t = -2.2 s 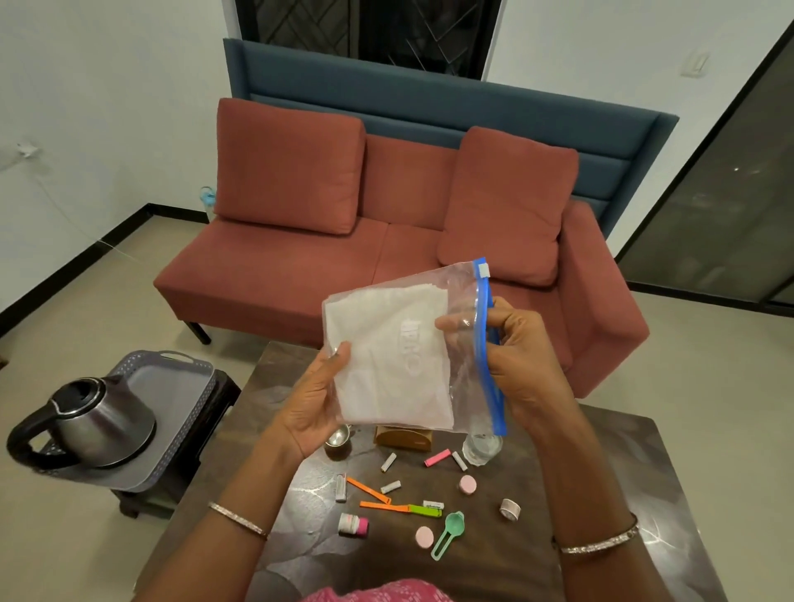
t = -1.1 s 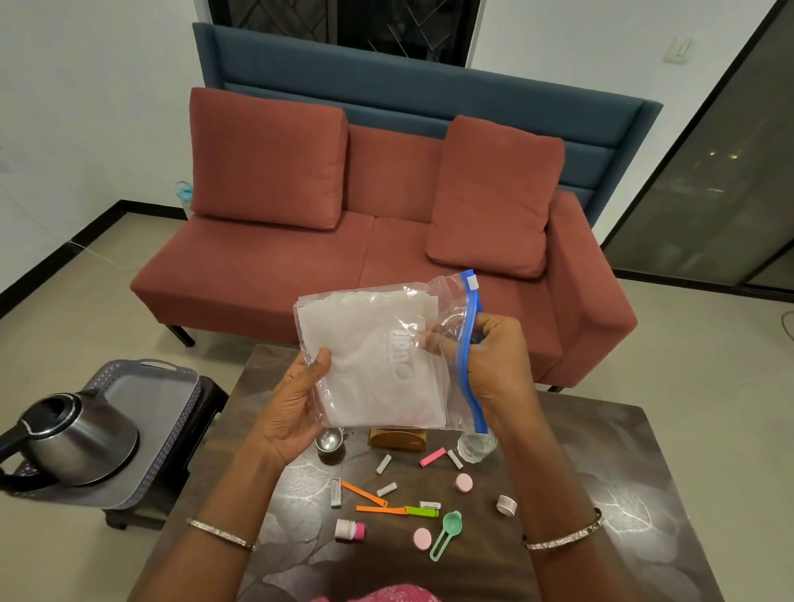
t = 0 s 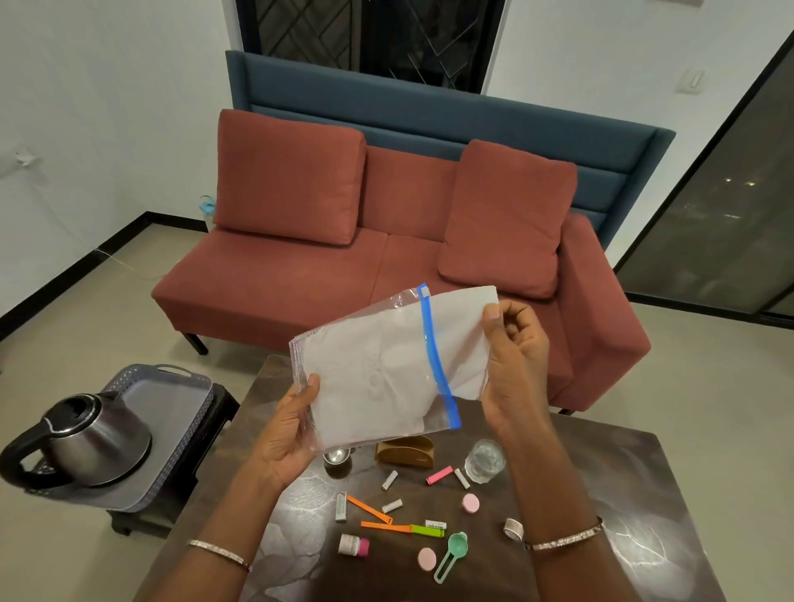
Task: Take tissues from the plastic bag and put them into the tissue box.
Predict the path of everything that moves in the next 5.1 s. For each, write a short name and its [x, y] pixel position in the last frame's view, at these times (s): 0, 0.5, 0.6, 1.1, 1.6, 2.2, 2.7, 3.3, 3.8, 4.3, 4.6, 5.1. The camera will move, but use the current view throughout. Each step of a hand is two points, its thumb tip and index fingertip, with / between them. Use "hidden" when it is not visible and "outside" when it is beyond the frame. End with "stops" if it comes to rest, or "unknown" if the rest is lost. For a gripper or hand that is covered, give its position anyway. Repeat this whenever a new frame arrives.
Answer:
clear zip bag with blue seal: [370, 370] [359, 387] [353, 391] [303, 437] [253, 508] [252, 514] [238, 508] stops
white paper tissues: [447, 343] [460, 369] [478, 366] [387, 482] [326, 477] [315, 473] [328, 446] [381, 427] [418, 406] [421, 434] [415, 428] [430, 437]
left hand: [324, 381]/[332, 371] [306, 399]/[314, 385] [299, 403]/[309, 388] [250, 455]/[264, 442] [220, 523]/[230, 517] [244, 508]/[236, 512] [298, 392]/[339, 423] [370, 391]/[378, 383] [381, 367]/[389, 363] [373, 402]/[371, 381] [364, 396]/[358, 380] [378, 414]/[383, 403]
right hand: [490, 305]/[485, 309] [463, 351]/[486, 334] [485, 342]/[506, 333] [405, 440]/[421, 420] [340, 465]/[345, 462] [333, 459]/[335, 453] [347, 430]/[345, 421] [402, 419]/[414, 394] [458, 421]/[451, 405] [466, 452]/[466, 409] [468, 435]/[462, 408] [475, 427]/[470, 414]

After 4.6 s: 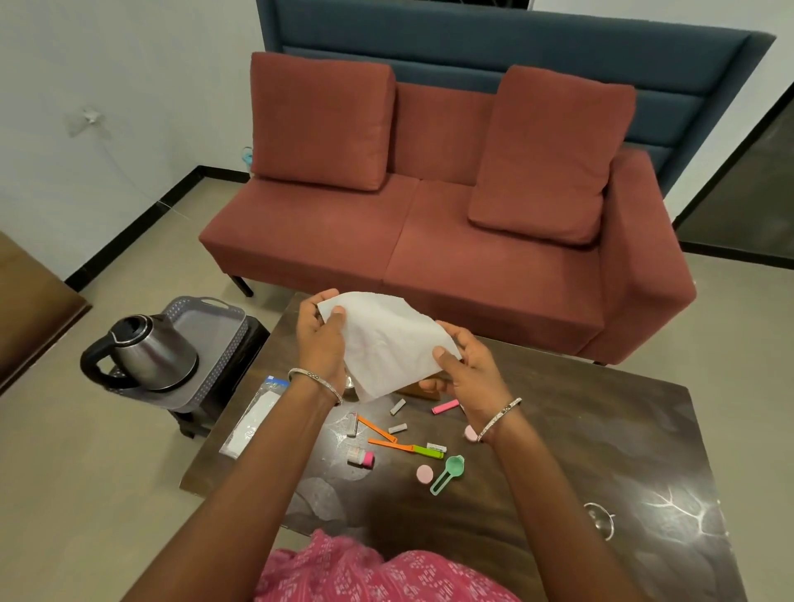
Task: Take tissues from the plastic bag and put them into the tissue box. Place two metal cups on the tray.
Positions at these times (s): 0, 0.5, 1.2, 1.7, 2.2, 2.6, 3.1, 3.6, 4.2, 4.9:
white paper tissues: [388, 341] [410, 355] [417, 380] [412, 377] [415, 386] [414, 386] [413, 380] stops
left hand: [340, 308]/[334, 293] [363, 332]/[369, 322] [387, 362]/[385, 363] [387, 356]/[387, 363] [385, 374]/[385, 379] [386, 367]/[386, 374] [375, 362]/[382, 364] [376, 369]/[382, 368] [381, 391]/[390, 390] [306, 417]/[317, 415]
right hand: [437, 349]/[435, 325] [456, 349]/[452, 338] [450, 372]/[453, 376] [441, 373]/[440, 375] [444, 386]/[445, 395] [442, 385]/[448, 401] [443, 383]/[444, 395] [447, 384]/[445, 393] [446, 405]/[441, 403] [377, 412]/[374, 414]

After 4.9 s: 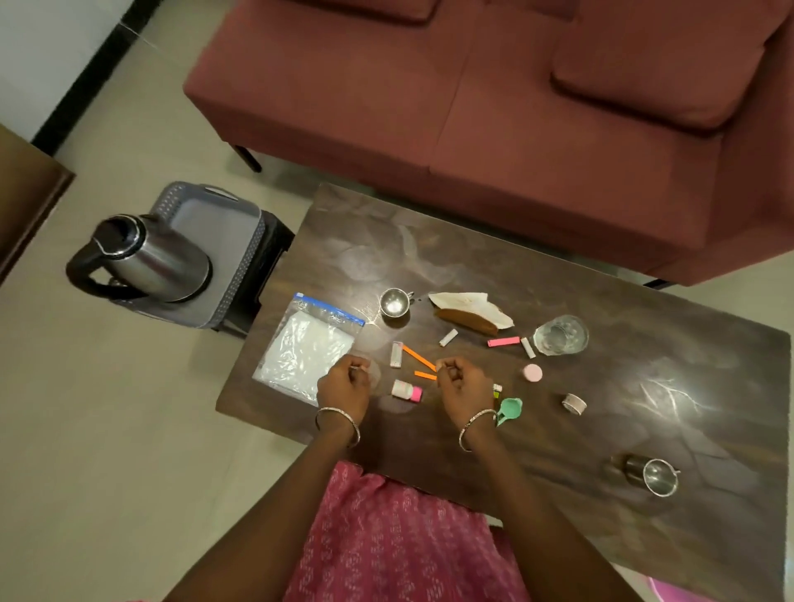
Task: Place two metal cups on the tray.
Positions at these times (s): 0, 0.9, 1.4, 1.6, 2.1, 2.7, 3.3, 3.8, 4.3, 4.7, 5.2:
small steel cup: [396, 305] [399, 304] [423, 322] [462, 347] [554, 398] [547, 400] [448, 411] [222, 414] [111, 355] [109, 249] [132, 179]
small steel cup: [653, 474] [653, 474] [653, 474] [653, 474] [656, 477] [638, 470] [514, 444] [316, 420] [202, 353] [195, 264] [198, 202]
left hand: [355, 372]/[368, 368] [395, 317]/[397, 284] [434, 338]/[421, 307] [477, 365]/[463, 331] [575, 422]/[565, 386] [568, 422]/[556, 384] [464, 437]/[450, 396] [226, 448]/[209, 403] [113, 378]/[85, 342] [103, 258]/[81, 225] [127, 180]/[109, 157]
right hand: [441, 368]/[437, 370] [455, 362]/[450, 360] [480, 379]/[476, 384] [523, 404]/[519, 407] [652, 487]/[691, 490] [634, 474]/[665, 469] [501, 460]/[526, 433] [282, 455]/[306, 406] [169, 388]/[176, 338] [158, 279]/[175, 239] [171, 208]/[181, 176]

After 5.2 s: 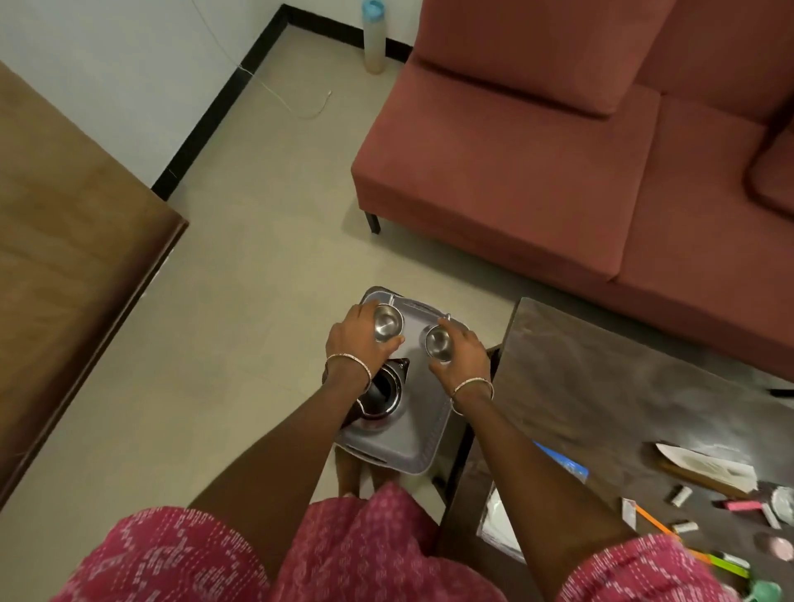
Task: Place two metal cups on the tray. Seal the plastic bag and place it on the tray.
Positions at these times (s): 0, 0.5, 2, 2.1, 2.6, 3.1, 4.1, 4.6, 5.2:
small steel cup: [438, 341] [417, 340] [410, 331] stops
left hand: [402, 338]/[376, 305] [395, 331]/[372, 306] [391, 336]/[374, 300] [392, 328]/[370, 303] [403, 342]/[405, 344] [510, 522]/[511, 518] [612, 569]/[610, 563] [552, 468]/[543, 455] [519, 438]/[518, 438]
right hand: [433, 363]/[440, 323] [415, 355]/[417, 321] [412, 353]/[429, 313] [422, 358]/[437, 325] [485, 442]/[490, 426] [598, 595]/[594, 580] outside [640, 506]/[630, 509] [582, 481]/[579, 472]

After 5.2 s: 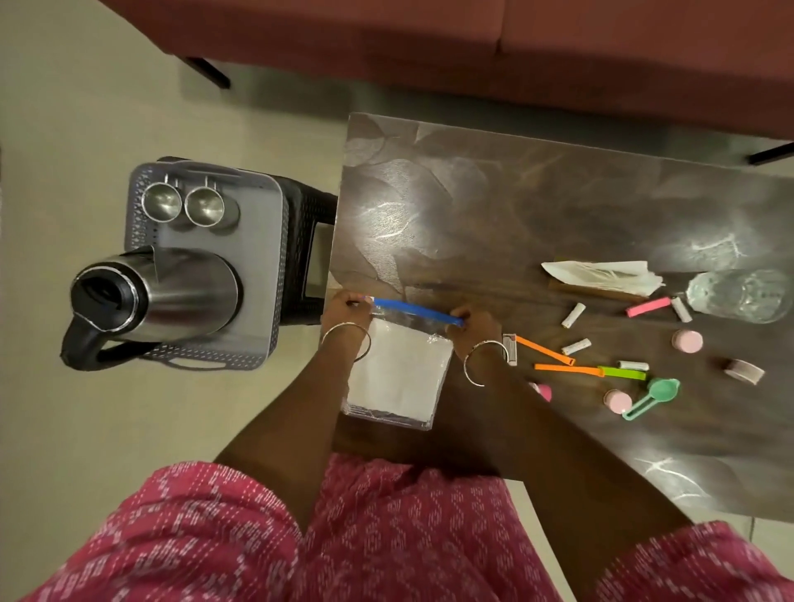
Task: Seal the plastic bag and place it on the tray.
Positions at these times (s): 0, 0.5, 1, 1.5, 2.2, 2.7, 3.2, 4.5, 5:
clear zip bag with blue seal: [399, 364] [404, 391] [435, 463] [447, 598] outside outside outside [91, 209] [169, 225]
left hand: [368, 302]/[367, 302] [380, 350]/[382, 352] [402, 477]/[404, 480] outside outside outside outside outside [57, 202]/[63, 194]
right hand: [450, 330]/[451, 320] [433, 331]/[425, 326] [410, 499]/[405, 475] outside outside outside outside [61, 198]/[71, 205] [161, 209]/[169, 212]

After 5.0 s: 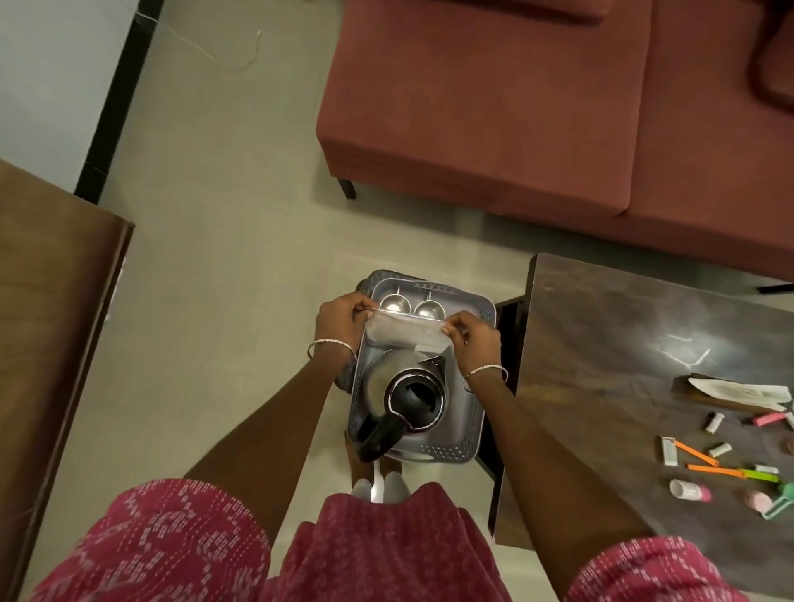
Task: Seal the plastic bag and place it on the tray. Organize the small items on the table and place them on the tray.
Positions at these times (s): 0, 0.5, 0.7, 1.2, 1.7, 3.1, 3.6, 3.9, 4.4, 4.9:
small round pink container: [758, 501] [758, 501] [758, 501] [758, 501] [758, 501] [758, 501] [758, 501] [758, 501] [756, 503] outside
left hand: [369, 316]/[376, 311] [367, 312]/[371, 294] [358, 319]/[356, 297] [381, 363]/[388, 356] [525, 480]/[526, 477] outside [768, 476]/[763, 474] [740, 480]/[734, 476] [726, 507]/[712, 487] [793, 460]/[786, 447]
right hand: [447, 327]/[448, 328] [440, 327]/[445, 312] [443, 331]/[453, 302] [487, 395]/[479, 388] [612, 503]/[600, 489] outside outside outside [755, 508]/[763, 494] outside

